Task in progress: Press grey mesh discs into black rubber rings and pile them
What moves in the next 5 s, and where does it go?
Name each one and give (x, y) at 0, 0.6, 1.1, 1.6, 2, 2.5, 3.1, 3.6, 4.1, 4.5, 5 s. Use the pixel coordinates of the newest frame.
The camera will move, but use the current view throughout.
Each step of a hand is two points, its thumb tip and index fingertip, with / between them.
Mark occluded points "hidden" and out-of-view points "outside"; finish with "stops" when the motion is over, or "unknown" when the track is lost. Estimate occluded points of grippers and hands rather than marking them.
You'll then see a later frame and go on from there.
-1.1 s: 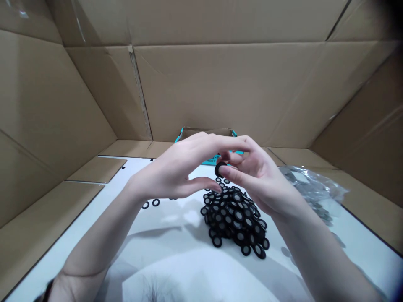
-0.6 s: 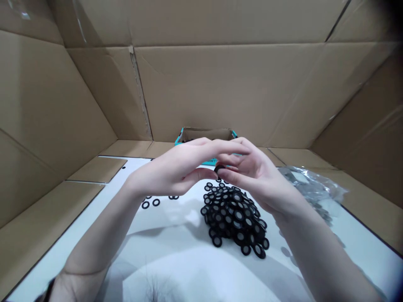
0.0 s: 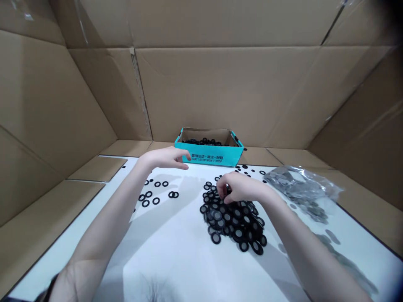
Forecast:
black rubber ring: hidden hidden (166, 166) (165, 166) (165, 166) (168, 166) (222, 176) (218, 161) (220, 160) (221, 163) (222, 166)
grey mesh disc: hidden hidden hidden (301, 227) (314, 218) (311, 213) (235, 177) (220, 159) (221, 160) (220, 163) (221, 166)
left hand: (188, 168)/(189, 163) (169, 168)/(168, 164) (169, 168)/(168, 164) (169, 169)/(168, 166) (169, 169)/(168, 166) (174, 166)/(170, 165) (222, 182)/(219, 165) (223, 169)/(224, 156) (220, 164)/(226, 150) (221, 161)/(224, 147) (224, 164)/(224, 155)
right hand: (227, 202)/(224, 202) (237, 178)/(233, 175) (289, 207)/(291, 208) (305, 227)/(302, 223) (317, 221)/(314, 216) (315, 217)/(314, 211) (237, 177)/(247, 166) (219, 165)/(234, 153) (223, 166)/(234, 154) (221, 168)/(232, 153) (224, 169)/(235, 154)

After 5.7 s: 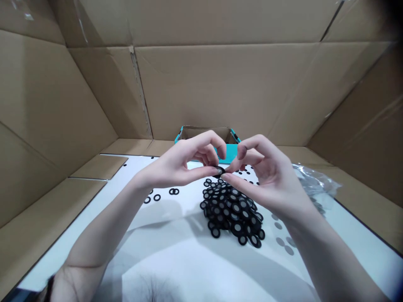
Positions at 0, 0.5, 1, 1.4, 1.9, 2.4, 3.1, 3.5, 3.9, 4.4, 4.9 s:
left hand: (220, 173)/(221, 162) (219, 171)/(222, 162) (214, 174)/(225, 167) (223, 170)/(230, 158) (218, 170)/(227, 156) (214, 176)/(230, 170) (215, 174)/(226, 169) (216, 171)/(229, 164) (217, 172)/(227, 166) (218, 167)/(228, 157) (224, 173)/(231, 153)
right hand: (225, 174)/(240, 162) (226, 175)/(239, 164) (223, 176)/(229, 159) (225, 169)/(241, 156) (223, 170)/(240, 159) (224, 175)/(241, 167) (222, 172)/(246, 166) (218, 172)/(233, 162) (221, 170)/(244, 164) (222, 167)/(237, 158) (223, 163)/(245, 156)

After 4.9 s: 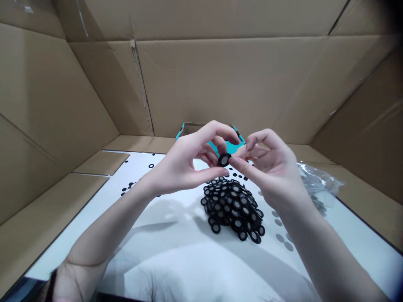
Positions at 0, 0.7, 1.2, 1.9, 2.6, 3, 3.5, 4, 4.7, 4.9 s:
black rubber ring: (224, 160) (225, 167) (223, 171) (230, 187) hidden hidden hidden hidden hidden hidden
grey mesh disc: (224, 160) (225, 167) (223, 171) (230, 187) hidden hidden hidden hidden hidden hidden
black rubber ring: (173, 188) (173, 188) (173, 188) (173, 188) (174, 185) (180, 179) (211, 171) (211, 165) (212, 160) (211, 160)
grey mesh disc: hidden hidden hidden hidden (280, 201) (281, 200) (238, 172) (217, 159) stops
left hand: (227, 169)/(235, 148) (225, 173)/(248, 155) (213, 167)/(246, 166) (178, 190)/(179, 183) (181, 186)/(180, 182) (179, 184)/(180, 180) (211, 169)/(213, 161) (219, 169)/(222, 148) (215, 162)/(219, 146) (214, 163)/(221, 148)
right hand: (226, 159)/(248, 153) (224, 168)/(227, 150) (220, 174)/(230, 157) (231, 193)/(227, 189) (282, 203)/(278, 198) (280, 200)/(282, 198) (236, 177)/(242, 166) (218, 156)/(230, 155) (218, 161)/(227, 150) (218, 164)/(225, 153)

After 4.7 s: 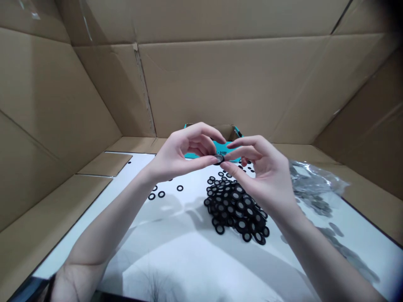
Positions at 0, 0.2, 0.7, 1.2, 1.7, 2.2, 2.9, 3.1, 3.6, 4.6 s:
black rubber ring: (219, 159) (217, 161) (222, 160) (216, 168) (218, 164) (214, 165) (217, 168) (218, 165) (216, 166) (226, 159)
grey mesh disc: (219, 159) (217, 160) (222, 160) (216, 168) (219, 164) (214, 165) (217, 168) (218, 165) (216, 166) (226, 159)
left hand: (219, 162)/(223, 146) (218, 163)/(225, 148) (223, 161)/(223, 148) (215, 170)/(218, 161) (217, 167)/(225, 155) (215, 169)/(223, 158) (212, 168)/(225, 162) (216, 168)/(226, 161) (214, 169)/(226, 163) (227, 166)/(229, 149)
right hand: (221, 161)/(230, 151) (222, 164)/(229, 153) (225, 164)/(233, 151) (224, 170)/(240, 161) (223, 166)/(232, 158) (220, 168)/(234, 165) (225, 166)/(239, 160) (225, 166)/(236, 162) (222, 169)/(238, 165) (229, 160)/(245, 154)

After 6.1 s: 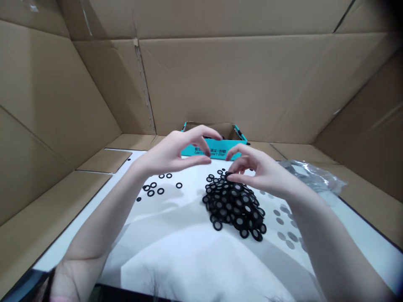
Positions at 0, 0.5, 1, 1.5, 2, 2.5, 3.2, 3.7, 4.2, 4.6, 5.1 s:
black rubber ring: (169, 175) (169, 175) (171, 176) (174, 174) (180, 162) hidden (214, 148) hidden hidden (210, 166) (215, 164)
grey mesh disc: hidden hidden hidden (305, 216) (275, 179) (211, 160) (216, 153) (220, 157) (218, 165) (213, 167) (215, 164)
left hand: (208, 160)/(218, 143) (176, 176)/(174, 172) (178, 175)/(177, 173) (178, 174)/(177, 171) (193, 163)/(189, 162) (209, 166)/(216, 149) (215, 155)/(221, 144) (220, 156)/(224, 146) (218, 167)/(218, 156) (211, 168)/(216, 158) (217, 166)/(221, 153)
right hand: (226, 178)/(228, 165) (234, 183)/(231, 182) (284, 202)/(286, 203) (306, 213)/(308, 218) (276, 186)/(283, 181) (213, 160)/(228, 146) (216, 158)/(228, 144) (219, 161)/(233, 147) (221, 169)/(243, 150) (217, 171)/(233, 155) (219, 167)/(233, 152)

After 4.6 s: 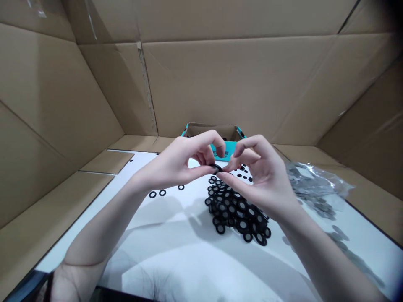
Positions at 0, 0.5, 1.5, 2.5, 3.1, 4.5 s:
black rubber ring: (217, 169) (219, 166) (213, 168) (215, 165) (214, 168) (224, 173)
grey mesh disc: (217, 169) (219, 166) (213, 168) (215, 165) (214, 168) (224, 173)
left hand: (215, 170)/(220, 160) (220, 168)/(224, 155) (212, 171)/(222, 166) (213, 166)/(228, 158) (214, 169)/(226, 166) (225, 179)/(242, 159)
right hand: (221, 173)/(236, 156) (223, 169)/(237, 154) (219, 172)/(237, 161) (220, 168)/(237, 161) (220, 170)/(240, 166) (222, 173)/(227, 157)

